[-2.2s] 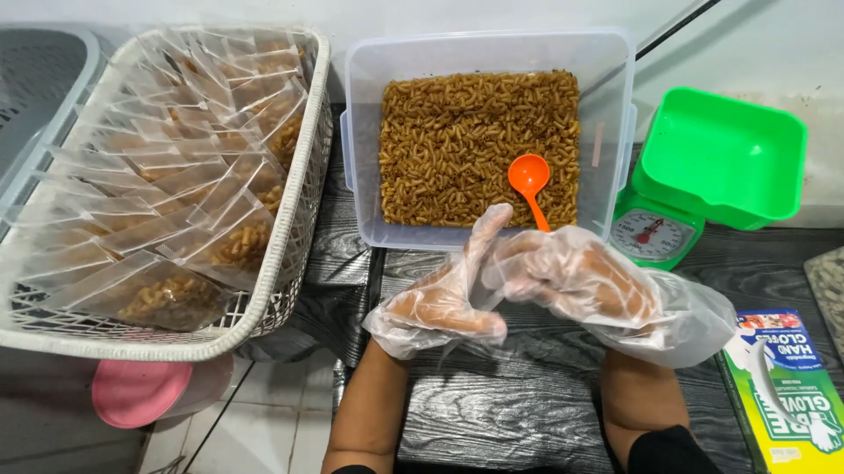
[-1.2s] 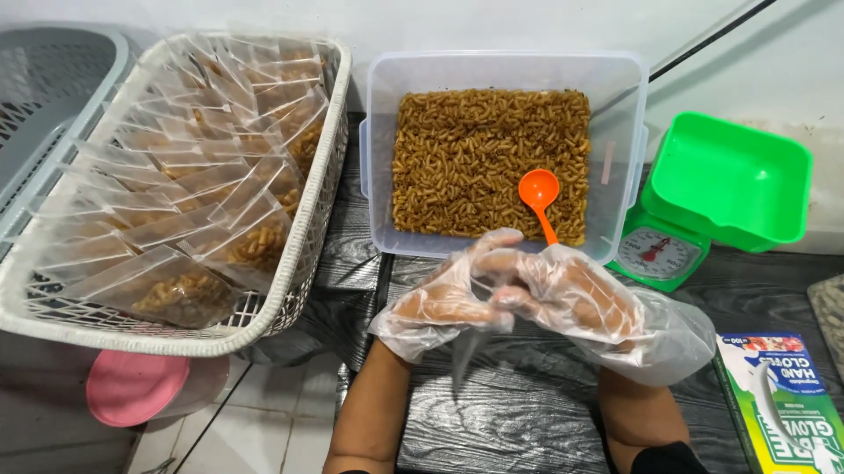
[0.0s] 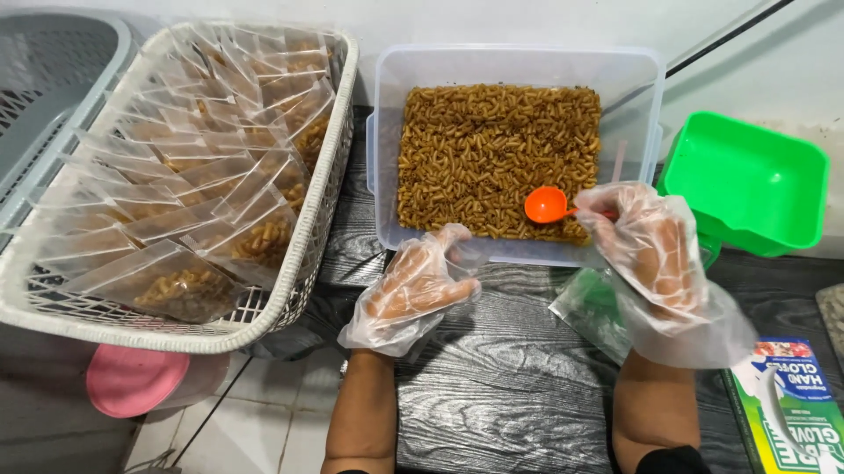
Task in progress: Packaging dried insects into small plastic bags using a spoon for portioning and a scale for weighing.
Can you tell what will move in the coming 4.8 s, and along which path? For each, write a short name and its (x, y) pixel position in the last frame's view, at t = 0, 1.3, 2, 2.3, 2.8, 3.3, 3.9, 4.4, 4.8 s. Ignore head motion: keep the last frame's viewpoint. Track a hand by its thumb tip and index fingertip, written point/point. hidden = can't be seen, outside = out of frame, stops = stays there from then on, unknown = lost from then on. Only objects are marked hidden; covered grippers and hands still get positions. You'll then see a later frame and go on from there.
orange plastic spoon: (558, 208) (526, 201) (482, 205) (476, 203) (578, 228) (535, 196) (519, 186) (481, 205) (524, 197)
left hand: (478, 287)/(470, 239) (479, 283)/(473, 237) (500, 269)/(469, 215) (509, 264)/(478, 204) (480, 285)/(477, 241) (483, 287)/(474, 239) (487, 270)/(459, 215) (509, 264)/(472, 205) (487, 260)/(461, 215)
right hand: (584, 215)/(583, 207) (551, 189)/(555, 193) (540, 277)/(540, 265) (528, 296)/(523, 285) (589, 211)/(592, 215) (542, 184)/(549, 190) (558, 197)/(563, 193) (558, 263)/(550, 253) (560, 219)/(563, 212)

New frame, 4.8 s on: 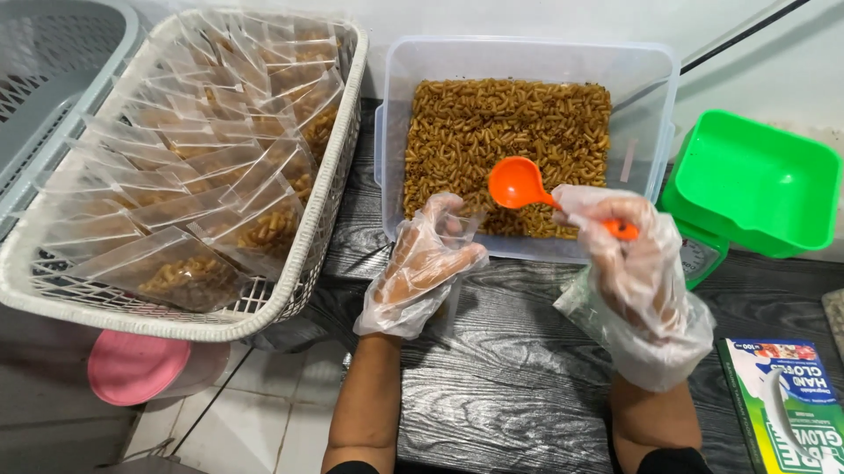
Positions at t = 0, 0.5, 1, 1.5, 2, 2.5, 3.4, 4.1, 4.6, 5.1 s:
orange plastic spoon: (534, 190) (521, 200) (506, 186) (509, 185) (486, 188) (501, 183) (470, 202) (470, 172) (453, 182) (503, 168)
small clear plastic bag: (451, 261) (452, 270) (452, 269) (450, 265) (451, 259) (450, 260) (421, 255) stops
left hand: (493, 254)/(468, 208) (482, 266)/(462, 221) (485, 264)/(461, 219) (485, 257)/(457, 206) (496, 254)/(461, 200) (486, 254)/(459, 203) (455, 251)/(424, 199) (454, 251)/(427, 201) (470, 241)/(440, 190) (462, 240)/(430, 167)
right hand: (569, 213)/(572, 206) (536, 186)/(540, 192) (531, 183)/(528, 181) (562, 209)/(565, 205) (545, 249)/(546, 240) (547, 235)/(549, 226) (485, 194)/(488, 195) (511, 177)/(511, 175) (511, 252)/(506, 240) (515, 219)/(519, 205)

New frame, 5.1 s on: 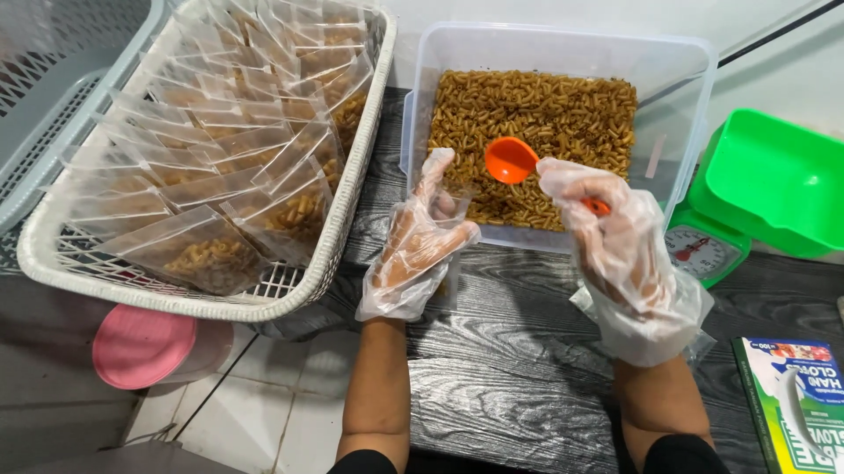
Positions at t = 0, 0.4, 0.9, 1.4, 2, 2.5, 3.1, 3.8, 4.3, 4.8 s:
orange plastic spoon: (527, 161) (522, 203) (453, 198) (470, 198) (501, 167) (486, 165) (492, 191) (459, 168) (513, 165) (488, 172)
left hand: (485, 230)/(454, 157) (469, 231)/(427, 161) (468, 229)/(435, 178) (467, 227)/(439, 185) (491, 235)/(464, 189) (488, 225)/(461, 182) (458, 229)/(423, 183) (466, 234)/(434, 186) (490, 237)/(458, 190) (489, 236)/(453, 178)
right hand: (538, 211)/(542, 198) (525, 188)/(527, 182) (453, 190)/(458, 186) (501, 170)/(499, 175) (569, 182)/(566, 176) (573, 232)/(560, 216) (497, 175)/(505, 171) (473, 143)/(477, 152) (583, 169)/(581, 168) (560, 248)/(556, 236)

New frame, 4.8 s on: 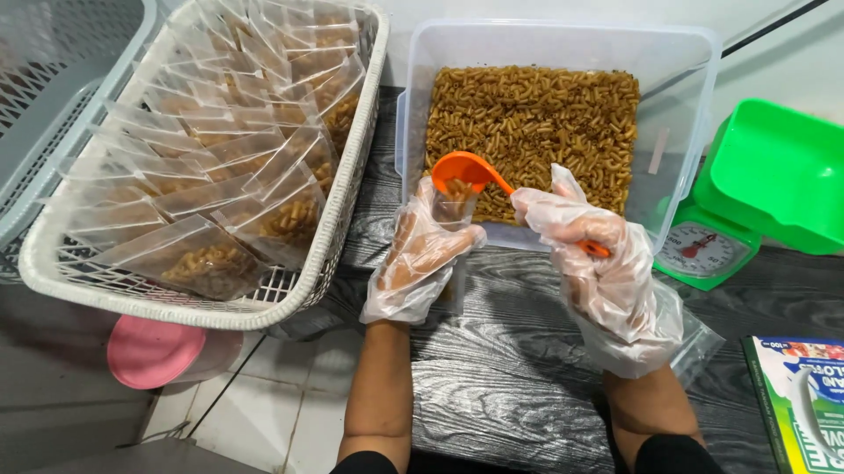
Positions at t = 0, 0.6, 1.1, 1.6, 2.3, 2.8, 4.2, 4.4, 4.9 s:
orange plastic spoon: (483, 170) (509, 203) (457, 200) (497, 175) (477, 172) (493, 153) (469, 201) (451, 204) (481, 189)
small clear plastic bag: (454, 242) (428, 246) (430, 249) (446, 248) (448, 246) (451, 246) (418, 255) (420, 253) (434, 249)
left hand: (487, 234)/(451, 176) (450, 231)/(422, 185) (457, 230)/(426, 189) (478, 242)/(450, 195) (460, 237)/(444, 194) (486, 234)/(448, 166) (437, 238)/(399, 173) (437, 235)/(400, 172) (463, 240)/(419, 171)
right hand: (558, 248)/(554, 234) (523, 195)/(519, 200) (466, 192)/(469, 186) (548, 154)/(553, 159) (572, 227)/(565, 211) (559, 211)/(557, 211) (478, 199)/(483, 189) (459, 202)/(469, 200) (522, 164)/(522, 169)

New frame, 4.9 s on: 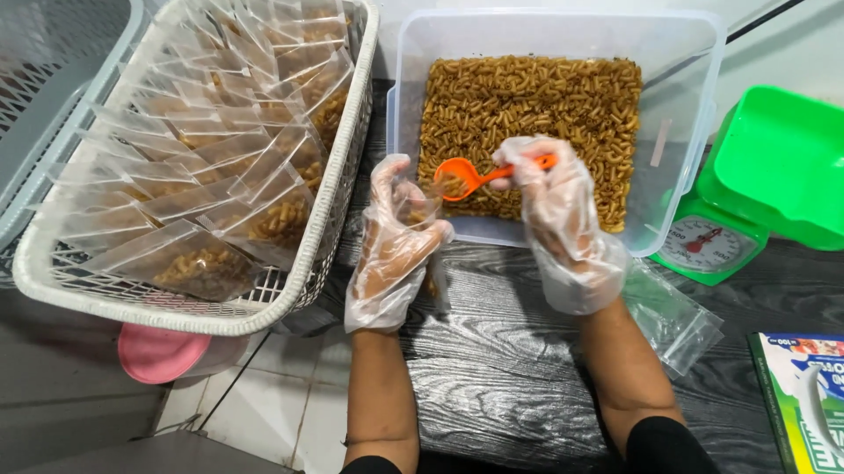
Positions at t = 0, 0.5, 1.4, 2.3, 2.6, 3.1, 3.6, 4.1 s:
orange plastic spoon: (473, 180) (496, 160) (547, 174) (527, 198) stops
small clear plastic bag: (425, 242) (452, 242) (457, 241) (505, 264) (509, 284) (544, 294) (535, 253) (532, 252)
left hand: (454, 233)/(409, 163) (479, 236)/(443, 160) (482, 235)/(441, 159) (536, 272)/(488, 211) (537, 313)/(501, 237) (533, 325)/(532, 277) (491, 278)/(497, 254) (480, 263)/(487, 260)
right hand: (513, 153)/(514, 159) (576, 186)/(571, 177) (570, 162)/(574, 155) (569, 206)/(527, 219) (593, 216)/(633, 239) (566, 238)/(587, 240) (585, 236)/(569, 229) (606, 235)/(580, 201)

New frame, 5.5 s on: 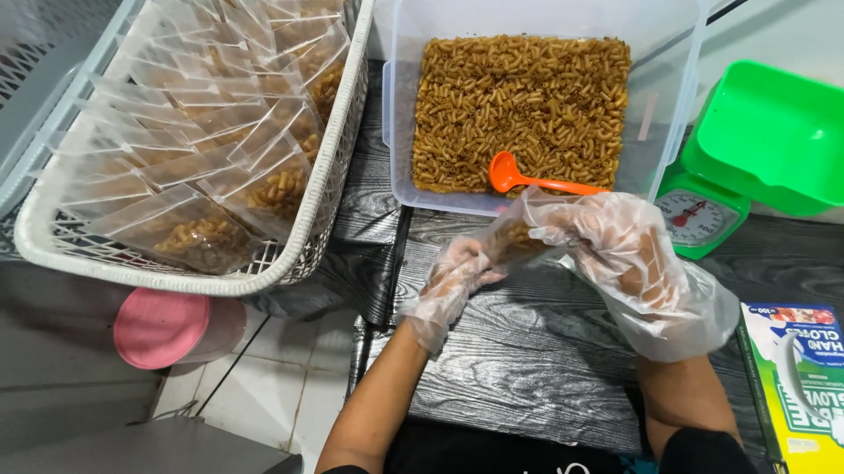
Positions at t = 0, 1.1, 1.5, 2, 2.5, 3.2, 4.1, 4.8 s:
small clear plastic bag: (518, 237) (505, 255) (505, 255) (741, 138) (808, 96) (800, 97) (822, 103) (504, 263)
left hand: (417, 258)/(404, 251) (511, 292)/(511, 239) (509, 290)/(511, 247) (743, 186)/(742, 118) (817, 88)/(815, 31) (800, 83)/outside outside (486, 239)/(498, 234)
right hand: (557, 240)/(546, 222) (540, 257)/(529, 227) (535, 252)/(553, 254) outside outside outside outside (527, 246)/(532, 245)

